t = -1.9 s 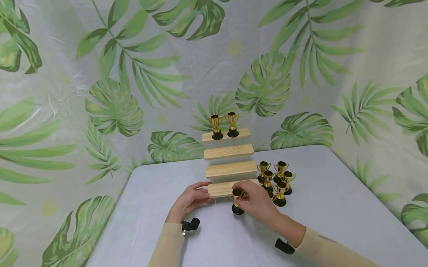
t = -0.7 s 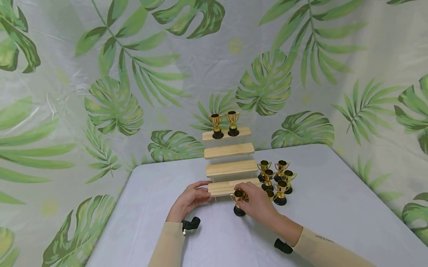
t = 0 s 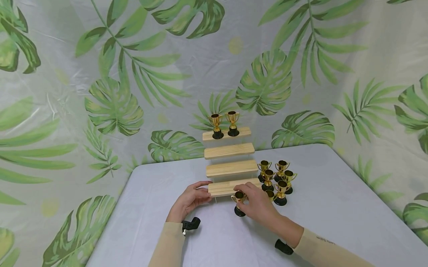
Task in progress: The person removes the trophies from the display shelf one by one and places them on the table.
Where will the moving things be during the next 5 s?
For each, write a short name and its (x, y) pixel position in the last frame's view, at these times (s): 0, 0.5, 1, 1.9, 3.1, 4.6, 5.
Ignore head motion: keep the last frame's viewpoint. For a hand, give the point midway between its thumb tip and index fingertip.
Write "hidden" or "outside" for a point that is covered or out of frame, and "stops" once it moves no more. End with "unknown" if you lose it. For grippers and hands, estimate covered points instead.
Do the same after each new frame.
right hand: (238, 196) (239, 194) (239, 187) (245, 162) (242, 132) (233, 114) (230, 115)

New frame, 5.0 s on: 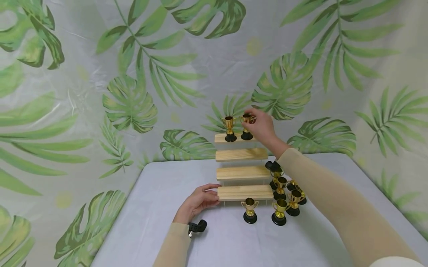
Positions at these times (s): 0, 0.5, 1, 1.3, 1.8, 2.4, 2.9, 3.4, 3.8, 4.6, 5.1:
small gold trophy with black base: (247, 127) (246, 127) (246, 127) (246, 127) (248, 127) (249, 126) (253, 128) (261, 132) (268, 137) (288, 152) (307, 162)
right hand: (245, 118) (246, 119) (245, 120) (245, 120) (246, 120) (247, 119) (252, 120) (258, 124) (265, 129) (286, 146) (304, 156)

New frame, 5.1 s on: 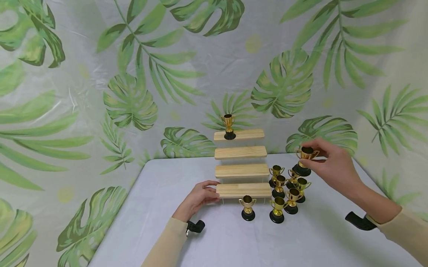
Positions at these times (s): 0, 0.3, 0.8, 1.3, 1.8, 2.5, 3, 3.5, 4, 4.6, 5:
small gold trophy with black base: (304, 161) (311, 170) (323, 184) (325, 195) (321, 198) (315, 200) (315, 201) (310, 206) stops
right hand: (302, 155) (311, 163) (322, 174) (323, 185) (320, 190) (316, 192) (316, 192) (320, 191) (325, 185) (315, 177) (308, 168)

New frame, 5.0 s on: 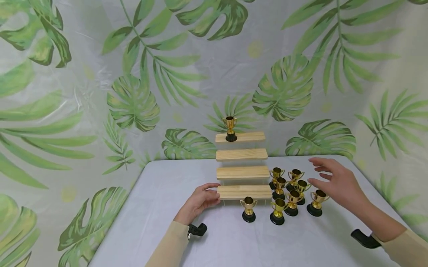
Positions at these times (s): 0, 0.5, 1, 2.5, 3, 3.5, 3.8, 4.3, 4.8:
right hand: (309, 170) (297, 161) (288, 152) (258, 132) (247, 126) (239, 122) (237, 119) (233, 119) (230, 121)

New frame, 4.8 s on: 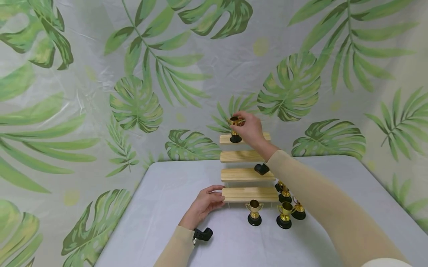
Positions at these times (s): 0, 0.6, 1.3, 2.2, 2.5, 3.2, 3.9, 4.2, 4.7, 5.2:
small gold trophy with black base: (235, 130) (235, 129) (237, 129) (244, 128) (251, 128) (265, 134) (289, 145) (299, 157) (311, 174) (320, 187)
right hand: (234, 121) (234, 121) (235, 121) (242, 120) (248, 120) (262, 125) (286, 136) (297, 147) (309, 164) (319, 177)

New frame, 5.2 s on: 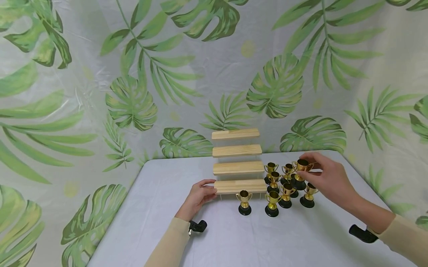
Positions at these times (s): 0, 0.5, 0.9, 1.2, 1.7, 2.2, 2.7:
small gold trophy with black base: (300, 174) (305, 185) (306, 194) (305, 199) (301, 205) stops
right hand: (300, 166) (305, 177) (305, 187) (304, 192) (301, 197) stops

